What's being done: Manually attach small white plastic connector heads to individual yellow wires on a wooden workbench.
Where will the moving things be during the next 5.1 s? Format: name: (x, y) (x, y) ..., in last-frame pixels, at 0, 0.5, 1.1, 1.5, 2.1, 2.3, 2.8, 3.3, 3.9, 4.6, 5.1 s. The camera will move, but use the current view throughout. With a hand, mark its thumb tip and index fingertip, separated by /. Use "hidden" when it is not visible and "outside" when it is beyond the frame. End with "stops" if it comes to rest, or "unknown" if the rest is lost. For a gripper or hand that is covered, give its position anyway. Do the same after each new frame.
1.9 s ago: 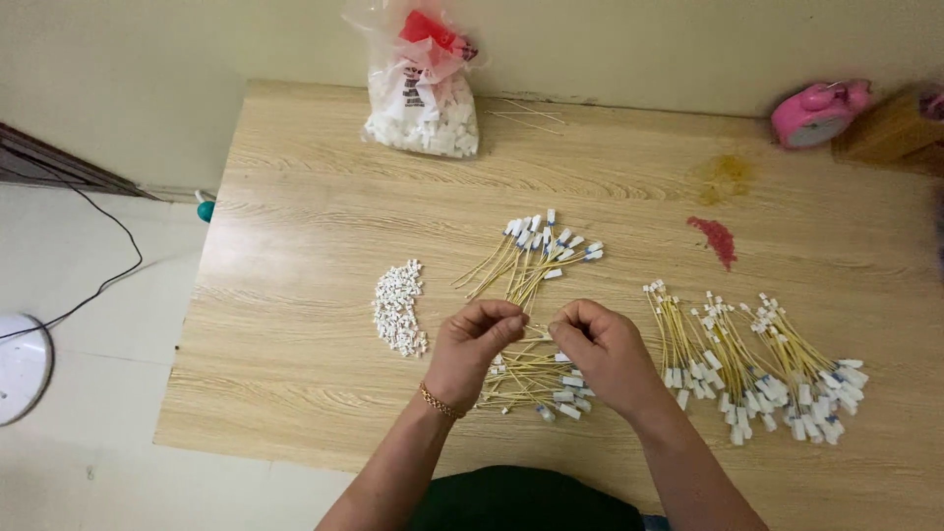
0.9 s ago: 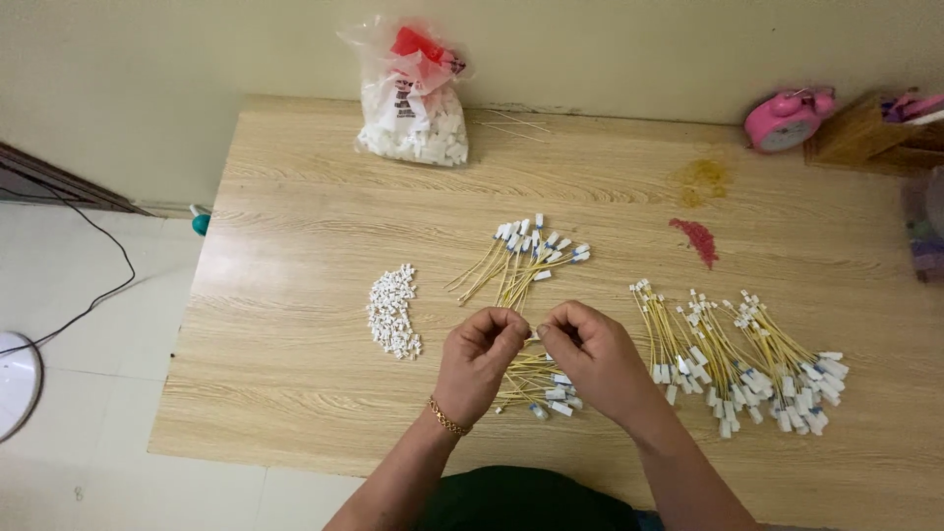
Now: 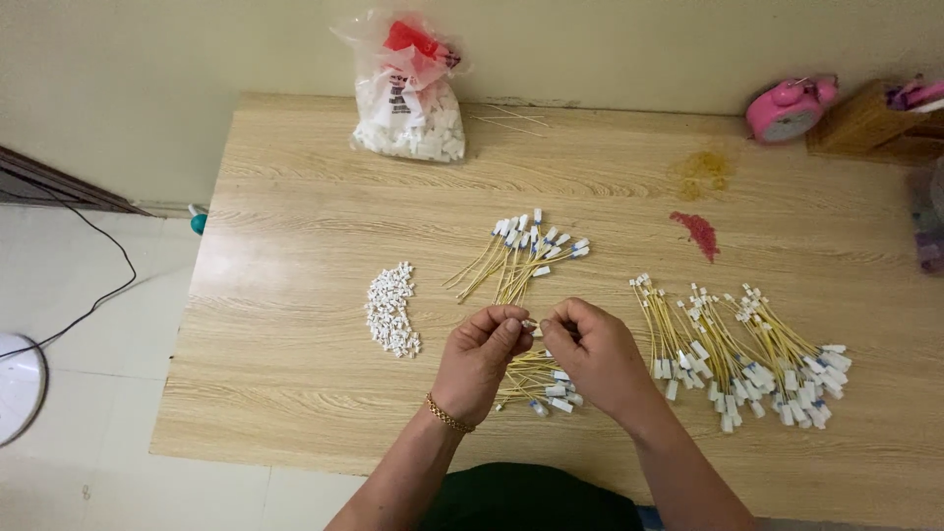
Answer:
yellow wire with white plug: hidden hidden hidden hidden hidden hidden (546, 263) (567, 286) (571, 310) (537, 309) (531, 308)
small white connector head: (528, 323) (528, 324) (531, 326) (529, 323) (530, 329) (514, 331) (482, 336) hidden hidden hidden hidden
left hand: (512, 322)/(522, 317) (518, 328)/(522, 316) (520, 328)/(525, 322) (520, 326)/(523, 317) (522, 330)/(527, 326) (521, 334)/(526, 330) (494, 359)/(492, 348) (533, 319)/(527, 292) (511, 320)/(513, 325) (516, 318)/(529, 307) (519, 315)/(528, 311)
right hand: (546, 327)/(557, 339) (545, 331)/(556, 335) (546, 333)/(553, 336) (546, 328)/(546, 332) (540, 330)/(547, 340) (536, 334)/(547, 344) (574, 265)/(579, 253) (576, 288)/(585, 287) (624, 308)/(621, 301) (546, 315)/(545, 315) (539, 318)/(539, 314)

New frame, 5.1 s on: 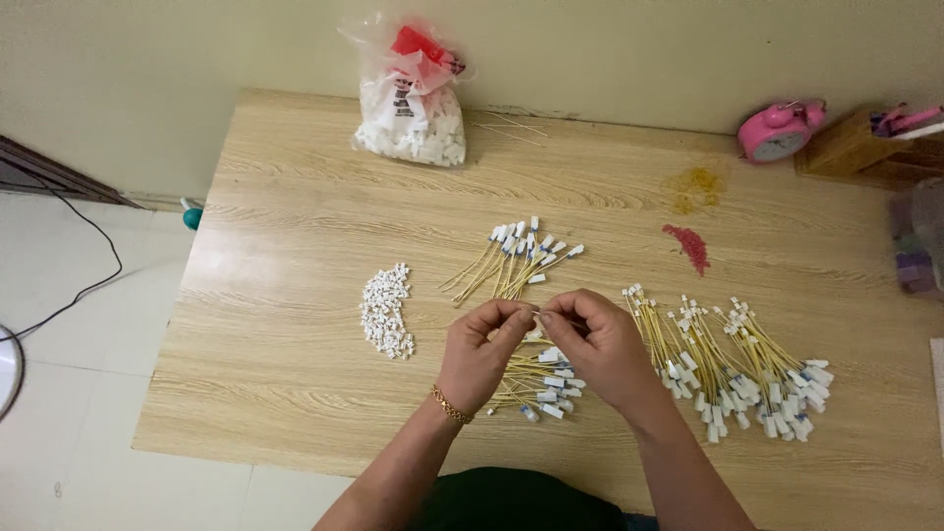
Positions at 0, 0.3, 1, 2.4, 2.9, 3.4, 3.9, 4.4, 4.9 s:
left hand: (525, 318)/(533, 314) (522, 319)/(529, 313) (522, 319)/(527, 318) (420, 293)/(417, 293) (510, 307)/(517, 301) (521, 317)/(527, 318) (509, 312)/(523, 303) stops

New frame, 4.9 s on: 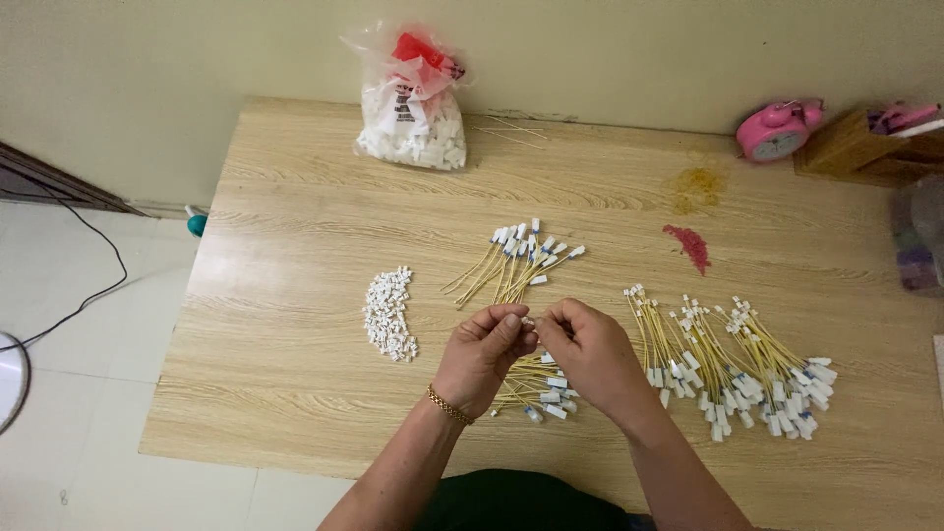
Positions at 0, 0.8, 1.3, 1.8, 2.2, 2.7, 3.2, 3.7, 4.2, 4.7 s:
yellow wire with white plug: (535, 322) (530, 329) (524, 342) (534, 345) (534, 345) (534, 345) hidden hidden hidden hidden
yellow wire with white plug: (519, 294) (519, 294) (519, 294) (519, 293) (535, 264) (562, 302) (527, 312) (533, 308) (528, 311) (516, 312)
left hand: (511, 319)/(522, 311) (512, 328)/(519, 323) (494, 347)/(497, 345) (492, 348)/(489, 340) (518, 305)/(509, 281) (508, 316)/(510, 318) (525, 321)/(530, 313) (518, 314)/(527, 308) (516, 314)/(522, 315) (477, 314)/(475, 309)
right hand: (540, 324)/(544, 334) (532, 332)/(537, 340) (542, 322)/(548, 334) (522, 299)/(530, 293) (542, 285)/(542, 287) (605, 290)/(603, 281) (538, 313)/(539, 311) (541, 315)/(541, 314) (539, 319)/(538, 322) (531, 325)/(533, 330)

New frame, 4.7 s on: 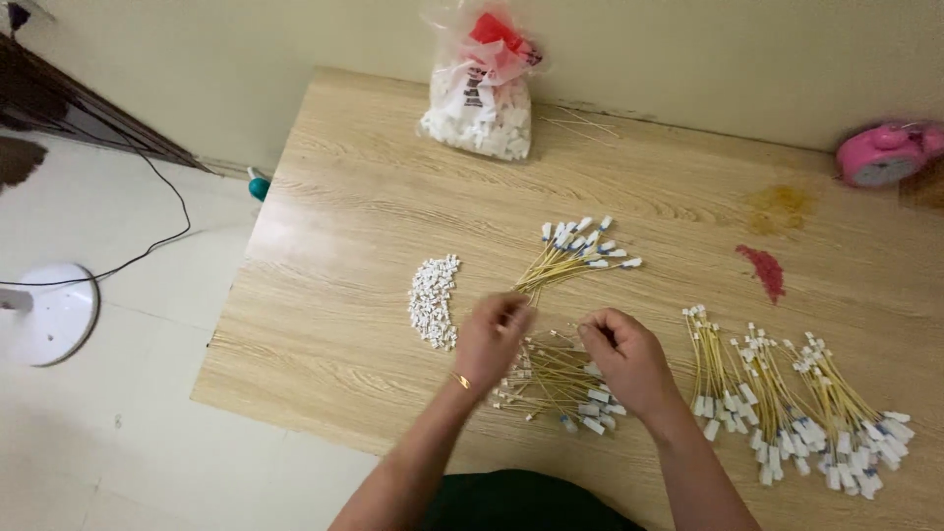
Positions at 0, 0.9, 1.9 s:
left hand: (525, 311)/(523, 305) (473, 292)/(467, 289) (558, 325)/(566, 321)
right hand: (582, 330)/(584, 335) (587, 332)/(588, 345) (590, 334)/(595, 350)

